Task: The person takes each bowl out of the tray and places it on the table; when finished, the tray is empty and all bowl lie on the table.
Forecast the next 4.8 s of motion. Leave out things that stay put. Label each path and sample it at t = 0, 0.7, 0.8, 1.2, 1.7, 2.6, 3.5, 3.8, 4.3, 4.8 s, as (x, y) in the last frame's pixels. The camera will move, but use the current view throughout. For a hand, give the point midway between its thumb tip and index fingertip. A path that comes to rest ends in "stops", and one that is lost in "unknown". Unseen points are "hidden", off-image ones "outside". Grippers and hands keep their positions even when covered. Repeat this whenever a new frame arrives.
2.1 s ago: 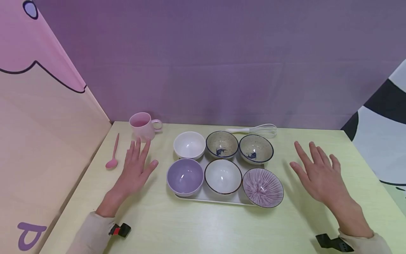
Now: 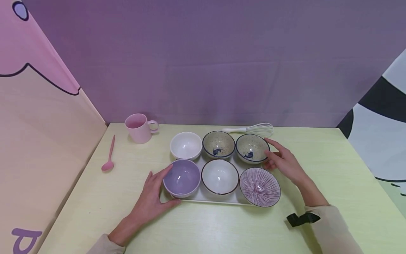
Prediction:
speckled beige bowl with blue motif: (252, 148) (254, 148) (255, 147) (268, 143) (290, 146) (326, 151) (349, 153) (352, 152) stops
right hand: (270, 144) (272, 145) (274, 144) (287, 141) (307, 144) (343, 154) (368, 159) (370, 156) stops

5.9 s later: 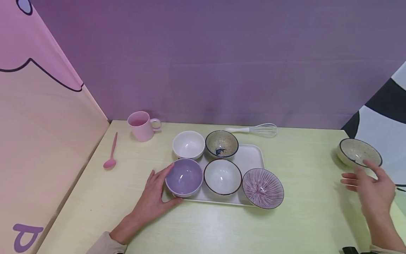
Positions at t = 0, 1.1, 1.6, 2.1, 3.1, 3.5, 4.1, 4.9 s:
purple striped bowl: (263, 188) (263, 188) (263, 188) (263, 189) (265, 187) (273, 183) (294, 173) (313, 166)
right hand: (360, 160) (302, 168) (287, 178) (281, 181) (282, 179) (289, 176) (311, 170) (331, 166)

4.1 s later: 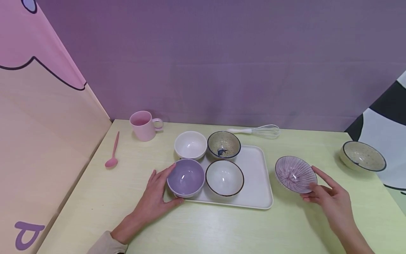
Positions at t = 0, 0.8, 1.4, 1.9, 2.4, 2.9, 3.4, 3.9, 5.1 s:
purple striped bowl: (296, 175) (316, 168) (326, 164) (329, 160) (328, 156) stops
right hand: (313, 172) (334, 169) (344, 167) (346, 164) (345, 161) (347, 160) (348, 161) (345, 163) (294, 167)

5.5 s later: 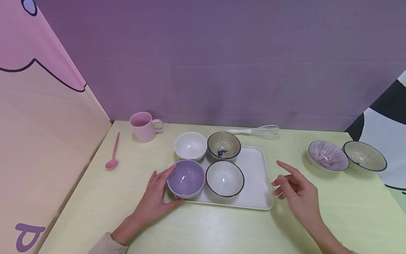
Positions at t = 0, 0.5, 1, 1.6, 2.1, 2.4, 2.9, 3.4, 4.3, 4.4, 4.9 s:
white bowl with brown rim: (225, 179) (225, 179) (225, 179) (225, 179) (225, 179) (225, 179) (231, 178) (249, 175) (279, 167) (281, 167) (290, 164)
right hand: (282, 168) (260, 178) (249, 176) (245, 174) (245, 174) (245, 174) (252, 173) (269, 170) (298, 165) (300, 165) (309, 165)

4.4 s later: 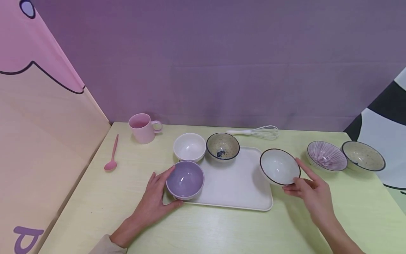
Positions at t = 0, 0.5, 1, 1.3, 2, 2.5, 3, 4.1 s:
white bowl with brown rim: (280, 167) (289, 164) (291, 161) (291, 158) (291, 154) stops
right hand: (299, 165) (308, 165) (311, 163) (311, 161) (311, 157) (311, 157) (316, 158) (260, 172)

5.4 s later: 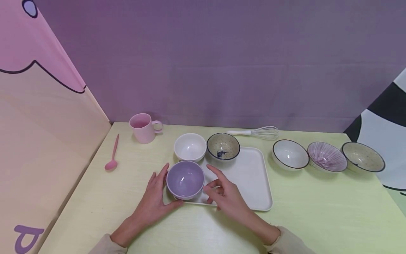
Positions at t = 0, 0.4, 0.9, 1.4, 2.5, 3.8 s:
plain lavender bowl: (185, 180) (185, 180) (189, 182) (207, 183) (267, 186) (344, 188)
right hand: (213, 175) (206, 172) (211, 173) (229, 175) (288, 178) (368, 186)

